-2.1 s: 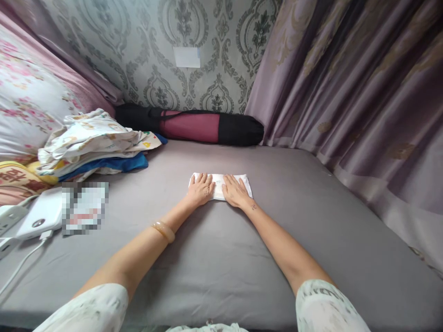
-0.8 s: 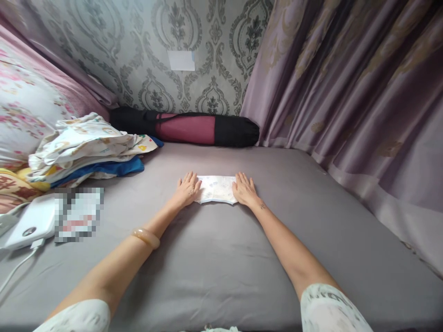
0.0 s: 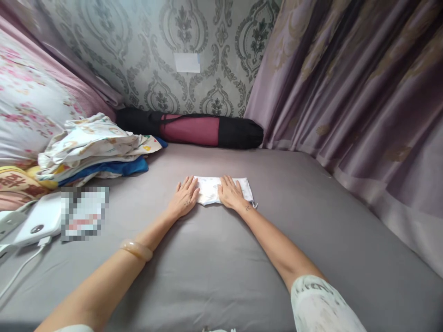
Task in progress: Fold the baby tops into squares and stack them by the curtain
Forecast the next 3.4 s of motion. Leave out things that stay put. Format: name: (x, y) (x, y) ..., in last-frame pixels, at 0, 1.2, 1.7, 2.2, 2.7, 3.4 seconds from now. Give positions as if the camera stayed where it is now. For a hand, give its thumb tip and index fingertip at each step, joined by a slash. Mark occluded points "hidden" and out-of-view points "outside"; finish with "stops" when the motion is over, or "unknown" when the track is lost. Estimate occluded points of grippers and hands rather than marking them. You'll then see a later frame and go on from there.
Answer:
left hand: (198, 189)/(197, 179) (192, 185)/(192, 178) (189, 184)/(189, 177) (192, 185)/(191, 178) (198, 191)/(198, 183) (198, 192)/(197, 184)
right hand: (220, 184)/(222, 177) (200, 184)/(202, 176) (193, 186)/(195, 176) (199, 187)/(202, 177) (214, 186)/(217, 177) (231, 186)/(235, 178)

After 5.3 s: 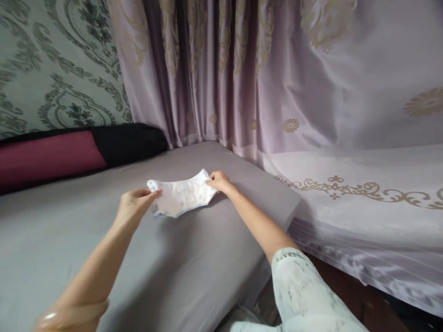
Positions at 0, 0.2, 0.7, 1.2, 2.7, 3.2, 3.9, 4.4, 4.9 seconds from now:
folded white baby top with blue trim: (184, 196) (217, 185) (249, 175) (250, 175) (225, 181) stops
left hand: (161, 191)/(156, 198) (199, 181)/(194, 187) (233, 178)/(231, 181) (232, 179)/(233, 183) (153, 225)/(150, 227) (113, 241)/(114, 243) outside unknown
right hand: (206, 182)/(208, 182) (234, 174)/(234, 172) (259, 164)/(257, 166) (260, 165)/(261, 162) (232, 179)/(232, 174) unknown

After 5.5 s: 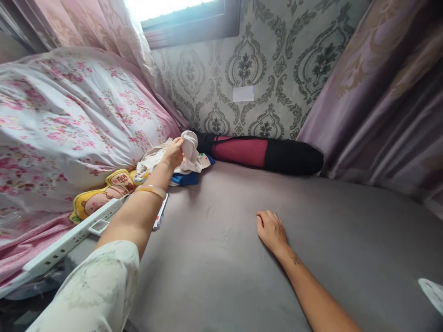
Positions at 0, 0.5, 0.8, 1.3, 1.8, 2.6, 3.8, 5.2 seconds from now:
white lion-print long-sleeve baby top: (189, 152) (225, 176) (239, 191) (259, 207) (278, 224) (274, 225) (273, 225) (283, 215)
left hand: (186, 137)/(184, 139) (229, 156)/(227, 158) (254, 178)/(252, 180) (267, 202)/(267, 199) (270, 215)/(273, 206) (267, 215)/(275, 212) (273, 206)/(270, 213) (268, 212)/(266, 210)
right hand: (260, 217)/(256, 217) (259, 217)/(256, 217) (266, 208)/(266, 199) (287, 204)/(284, 202) (315, 229)/(314, 231) (283, 215)/(279, 211) (286, 214)/(281, 215) (309, 202)/(307, 206)

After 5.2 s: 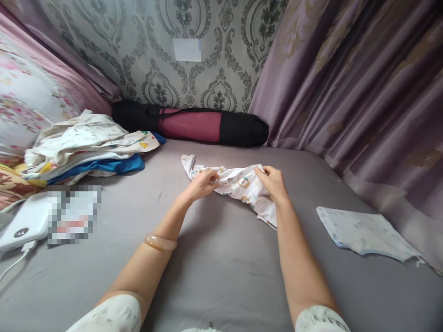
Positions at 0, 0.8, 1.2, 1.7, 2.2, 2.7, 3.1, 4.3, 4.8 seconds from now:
white lion-print long-sleeve baby top: (235, 184) (232, 186) (227, 176) (225, 117) (238, 139) (226, 164) (234, 154) (229, 186) (226, 172)
left hand: (221, 184)/(220, 182) (208, 163)/(205, 167) (194, 152)/(194, 152) (180, 62)/(179, 69) (194, 93)/(195, 99) (190, 97)/(189, 100) (191, 90)/(194, 99) (206, 126)/(204, 127) (204, 110)/(201, 115)
right hand: (255, 168)/(254, 172) (250, 181)/(247, 179) (264, 175)/(260, 174) (297, 87)/(287, 99) (280, 109)/(277, 117) (274, 119)/(273, 124) (285, 110)/(278, 117) unknown

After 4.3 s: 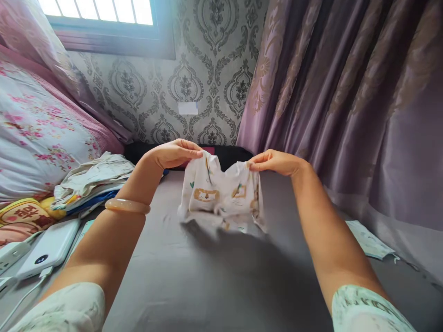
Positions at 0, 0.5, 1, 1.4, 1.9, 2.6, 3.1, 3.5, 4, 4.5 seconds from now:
white lion-print long-sleeve baby top: (223, 196) (221, 187) (222, 179) (220, 182) (214, 226) (217, 232) (217, 222) stops
left hand: (206, 158)/(204, 159) (204, 148)/(201, 151) (197, 145)/(198, 145) (188, 151)/(190, 146) (182, 162)/(183, 163) (199, 189)/(199, 191) (199, 186)/(199, 189) (200, 188)/(200, 190) (206, 187)/(204, 189) (213, 188)/(213, 186)

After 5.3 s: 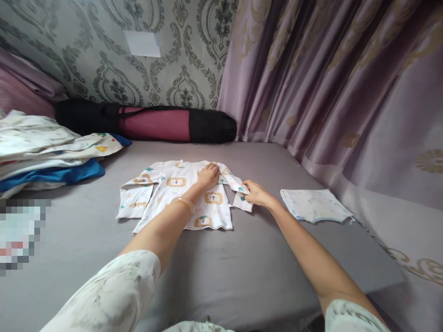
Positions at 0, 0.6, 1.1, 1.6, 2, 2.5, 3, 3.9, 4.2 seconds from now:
left hand: (218, 173)/(220, 169) (224, 176)/(224, 168) (224, 176)/(224, 171) (224, 177)/(224, 169) (225, 177)/(225, 170) (221, 179)/(222, 168) (225, 177)/(223, 170) (181, 195)/(185, 189) (152, 192)/(157, 184)
right hand: (246, 197)/(241, 186) (271, 187)/(261, 182) (269, 175)/(273, 180) (273, 170)/(270, 166) (272, 180)/(266, 178) (215, 169)/(217, 164) (240, 175)/(244, 170) (199, 170)/(205, 163) (200, 170)/(206, 162)

